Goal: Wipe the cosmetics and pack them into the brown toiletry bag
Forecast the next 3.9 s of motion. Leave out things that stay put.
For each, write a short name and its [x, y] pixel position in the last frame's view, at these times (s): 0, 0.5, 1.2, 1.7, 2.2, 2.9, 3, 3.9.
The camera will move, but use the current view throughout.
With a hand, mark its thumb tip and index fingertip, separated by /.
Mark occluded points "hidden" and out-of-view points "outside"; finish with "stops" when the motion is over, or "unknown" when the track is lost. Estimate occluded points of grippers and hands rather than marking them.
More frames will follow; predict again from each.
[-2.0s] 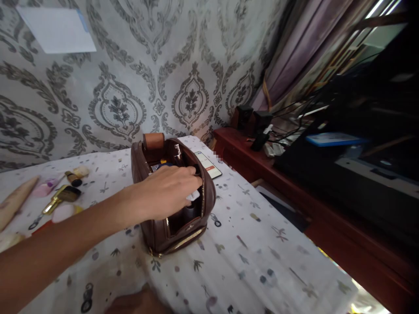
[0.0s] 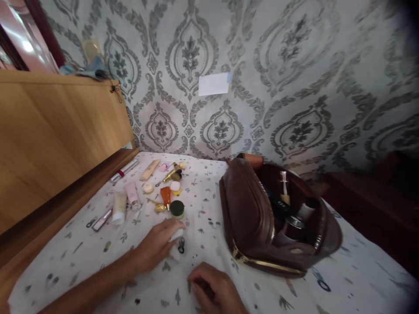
white wipe: [175, 240] hidden hidden [164, 229] [180, 241] [167, 238] [164, 234] [165, 206]
gold cosmetic tube: [169, 175] [169, 175] [167, 171] [182, 229] [184, 243] [177, 249] [175, 244] [142, 229]
left hand: [179, 235]/[186, 234] [165, 172]/[166, 174] [166, 178]/[164, 174] [174, 225]/[176, 224] [184, 247]/[185, 231] [174, 237]/[178, 228] [170, 230]/[174, 222] [165, 213]/[174, 202]
right hand: [196, 284]/[190, 290] [175, 252]/[170, 252] [175, 241]/[177, 244] [191, 224]/[191, 214] [185, 231]/[183, 232] [174, 248]/[173, 244] [175, 249]/[172, 237] [177, 247]/[174, 247]

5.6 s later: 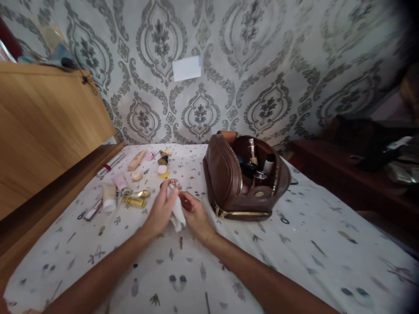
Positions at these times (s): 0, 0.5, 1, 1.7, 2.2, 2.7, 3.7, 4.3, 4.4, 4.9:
white wipe: [176, 209] [173, 211] [166, 217] [165, 214] [165, 215] [176, 213] [157, 214] [161, 218] [158, 219] [167, 215]
orange bottle with metallic cap: [179, 194] [181, 199] [177, 197] [179, 203] [182, 202] [184, 205] [168, 218] [175, 204] [173, 206] [186, 203]
left hand: [173, 185]/[174, 184] [176, 196]/[173, 186] [180, 206]/[178, 202] [178, 217]/[180, 208] [179, 220]/[179, 206] [184, 210]/[183, 209] [168, 189]/[166, 206] [173, 189]/[174, 205] [172, 189]/[174, 207] [184, 220]/[182, 200]
right hand: [172, 205]/[172, 195] [172, 209]/[171, 194] [182, 198]/[177, 192] [178, 198]/[178, 198] [183, 194]/[186, 199] [175, 201]/[183, 209] [169, 210]/[169, 207] [179, 196]/[181, 194] [177, 199]/[175, 192] [182, 192]/[184, 203]

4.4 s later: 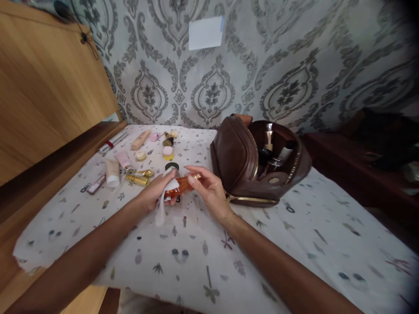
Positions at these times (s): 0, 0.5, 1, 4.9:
white wipe: [165, 197] [174, 194] [170, 192] [282, 172]
orange bottle with metallic cap: [179, 187] [192, 184] [189, 180] hidden
left hand: [181, 168]/[181, 187] [191, 200]/[190, 180] [179, 173]/[176, 180] [270, 165]/[273, 169]
right hand: [188, 178]/[185, 172] [193, 171]/[193, 183] [188, 180]/[190, 177] [212, 229]/[208, 232]

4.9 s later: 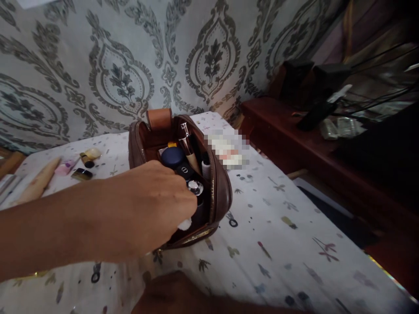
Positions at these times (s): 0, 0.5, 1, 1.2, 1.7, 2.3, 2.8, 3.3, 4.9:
white wipe: [185, 223] [191, 222] [192, 226] [189, 227] [188, 217] [57, 261] [81, 265] hidden outside
left hand: [171, 214]/[170, 229] [162, 207]/[176, 226] [161, 208]/[184, 230] [162, 208]/[186, 229] [166, 210]/[182, 221] [85, 212]/[74, 238] [83, 262]/[91, 265] [49, 274]/[46, 291] outside

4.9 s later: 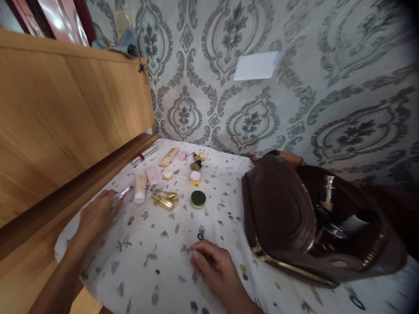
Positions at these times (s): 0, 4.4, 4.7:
white wipe: [115, 201] [331, 215] [260, 262]
pink lip gloss tube: [123, 194] [370, 259] [370, 259]
left hand: [121, 197]/[119, 199] [357, 206]/[325, 212] [280, 235]/[269, 257]
right hand: [191, 248]/[189, 258] [224, 281]/[221, 280] [249, 280]/[238, 283]

